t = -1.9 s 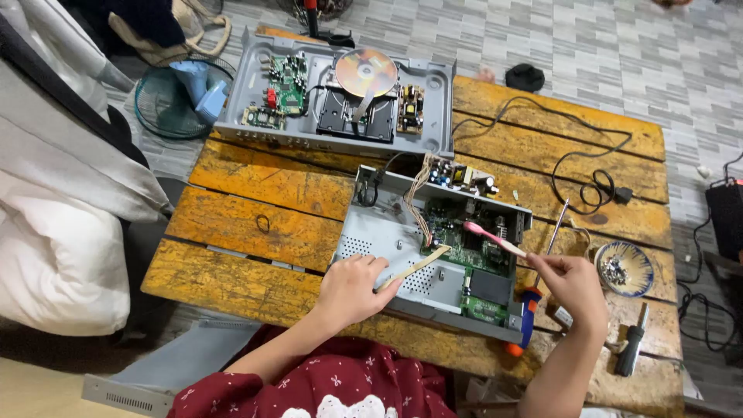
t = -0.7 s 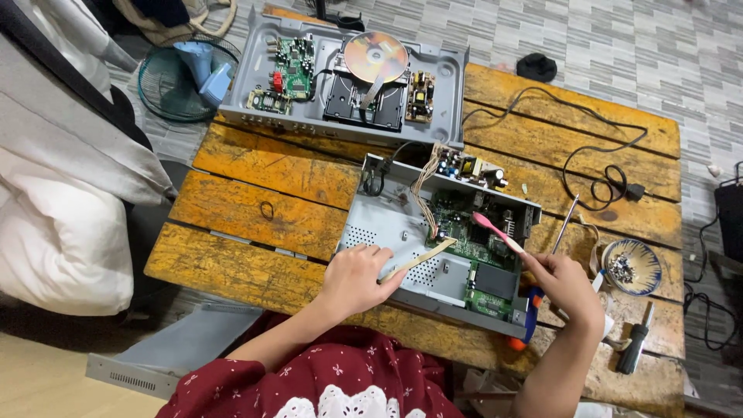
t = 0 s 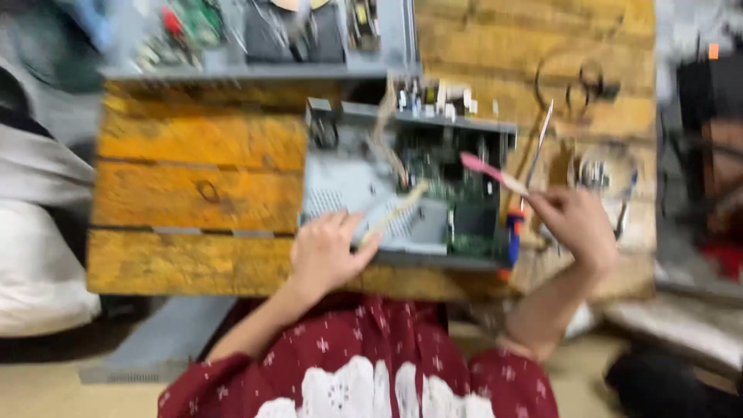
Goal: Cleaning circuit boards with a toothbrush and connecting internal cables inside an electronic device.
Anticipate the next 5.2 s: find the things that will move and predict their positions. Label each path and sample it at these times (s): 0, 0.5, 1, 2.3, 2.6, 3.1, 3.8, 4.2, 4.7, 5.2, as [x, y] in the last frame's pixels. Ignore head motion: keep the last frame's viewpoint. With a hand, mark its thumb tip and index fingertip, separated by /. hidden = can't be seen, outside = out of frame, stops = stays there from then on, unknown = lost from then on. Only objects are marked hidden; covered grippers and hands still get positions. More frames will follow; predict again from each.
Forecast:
pink and white toothbrush: [506, 180] [509, 199] [530, 225] [504, 202] [505, 202] [536, 206] [533, 205] [511, 204] [514, 205] [481, 215]
left hand: [376, 231]/[358, 213] [388, 259]/[370, 221] [385, 260]/[365, 224] [383, 264]/[367, 228] [385, 262]/[365, 226] [388, 263]/[364, 227] [388, 263]/[363, 228] [387, 268]/[353, 236] stops
right hand: [531, 199]/[535, 203] [525, 214]/[532, 214] [552, 236]/[563, 233] [524, 208]/[539, 211] [524, 209]/[532, 209] [546, 214]/[554, 220] [548, 214]/[553, 220] [532, 216]/[538, 214] [538, 216]/[546, 215] [501, 218]/[518, 218]

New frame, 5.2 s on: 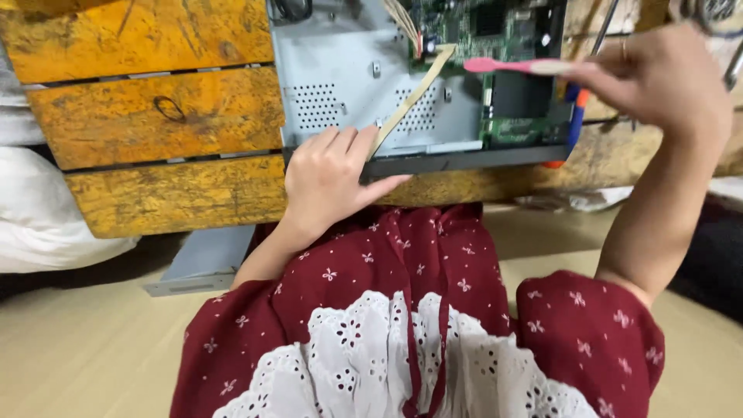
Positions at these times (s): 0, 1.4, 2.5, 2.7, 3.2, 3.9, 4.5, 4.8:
pink and white toothbrush: [539, 66] [559, 22] [562, 13] [562, 10] [575, 16] [570, 8] [563, 5] [556, 4]
left hand: [408, 168]/[367, 131] [413, 165]/[373, 118] [365, 97]/[358, 61] [363, 95]/[359, 61] [366, 95]/[363, 60] [368, 98]/[367, 67] [362, 99]/[358, 68] [354, 104]/[349, 72]
right hand: [571, 67]/[596, 63] [599, 40]/[599, 45] [584, 9]/outside [580, 2]/outside [599, 19]/[647, 21] [592, 15]/[638, 21] [587, 17]/[631, 31] [579, 17]/[623, 35]

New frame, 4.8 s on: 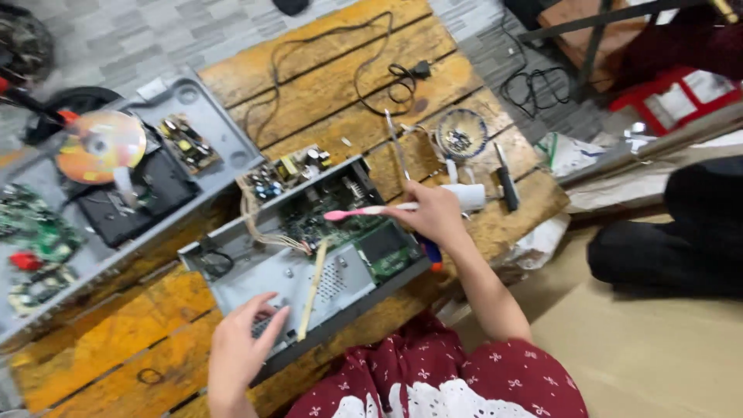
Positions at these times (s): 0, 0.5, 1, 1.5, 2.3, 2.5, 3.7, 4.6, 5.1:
pink and white toothbrush: [371, 210] [388, 203] [367, 223] [374, 219] [394, 217] [403, 219] [385, 218] [399, 217] [371, 184]
right hand: [386, 211]/[413, 207] [405, 203]/[419, 198] [380, 219]/[392, 211] [387, 211]/[396, 201] [402, 215]/[409, 207] [412, 216]/[416, 205] [400, 219]/[397, 213] [416, 215]/[421, 206] [392, 180]/[376, 179]

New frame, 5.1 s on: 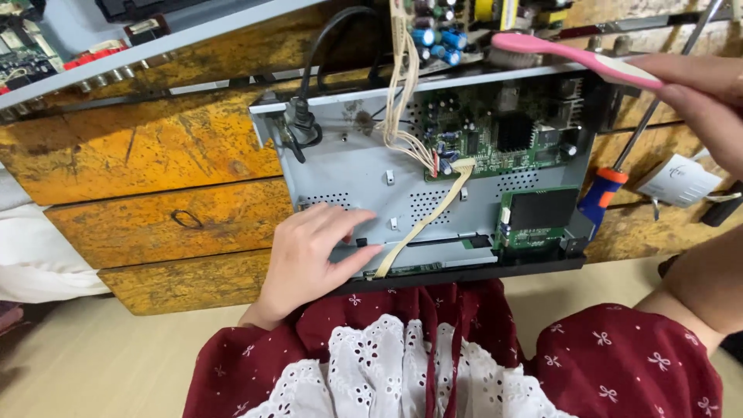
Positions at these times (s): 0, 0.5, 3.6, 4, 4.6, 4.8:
pink and white toothbrush: [609, 67] [637, 87] hidden hidden hidden hidden
left hand: [377, 245]/[371, 218] [378, 238]/[372, 211] [365, 336]/[364, 325] [362, 349]/[360, 339] [363, 345]/[362, 340] [374, 342]/[371, 343]
right hand: [663, 89]/[629, 63] [707, 111]/[688, 104] unknown

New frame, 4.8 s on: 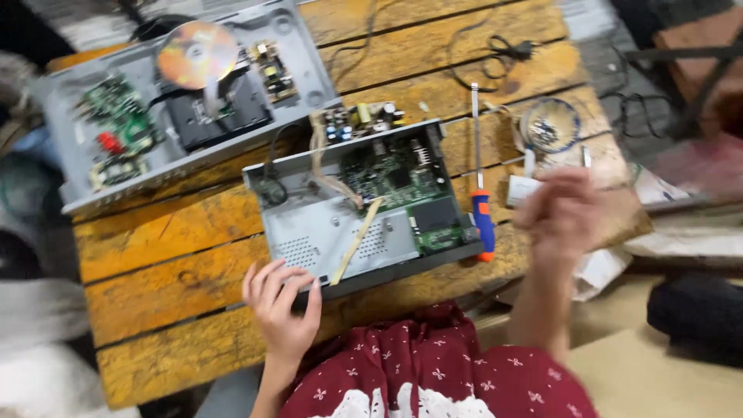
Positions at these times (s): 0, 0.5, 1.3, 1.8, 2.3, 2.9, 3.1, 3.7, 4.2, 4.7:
pink and white toothbrush: hidden [443, 197] [411, 210] [433, 206] [424, 205] [459, 216] [457, 204] [482, 218] [487, 229] [500, 242]
left hand: [317, 282]/[314, 282] [354, 285]/[353, 281] [361, 272]/[353, 250] [362, 269]/[353, 250] [360, 269]/[350, 250] [357, 274]/[347, 256] [358, 298]/[356, 274] [344, 251]/[343, 223] [351, 252]/[350, 248] [334, 216]/[334, 208]
right hand: [553, 202]/[549, 176] [465, 220]/[455, 197] [442, 235]/[425, 221] [456, 234]/[444, 213] [443, 237]/[430, 212] [481, 243]/[472, 221] [475, 230]/[475, 216] [483, 243]/[475, 233] [488, 240]/[479, 234] [501, 245]/[490, 235]

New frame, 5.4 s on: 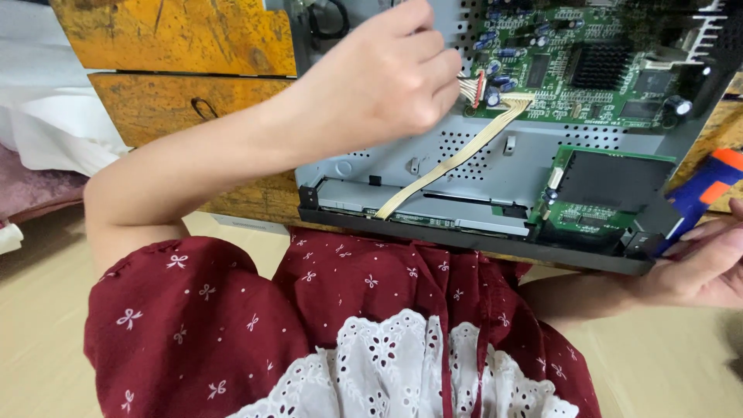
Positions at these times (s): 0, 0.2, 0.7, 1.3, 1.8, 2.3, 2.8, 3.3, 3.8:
pink and white toothbrush: hidden hidden hidden [688, 191] [615, 192] [593, 201] [615, 202] [606, 194] [706, 229]
cream wire bundle with red connector: [464, 88] [464, 85] [455, 70] [450, 14] outside outside outside outside outside
left hand: [439, 77]/[431, 80] [437, 72]/[426, 79] [460, 95]/[458, 54] [470, 108]/[462, 34] [483, 78]/[469, 47] [486, 76]/[472, 82] [474, 85]/[461, 72] [468, 86]/[454, 67] [444, 108]/[464, 58]
right hand: outside/[738, 202] outside/[740, 208] outside [670, 238]/[662, 220] [629, 229]/[647, 204] [609, 229]/[626, 207] [619, 227]/[631, 211] [614, 222]/[630, 202] [671, 246]/[651, 235]

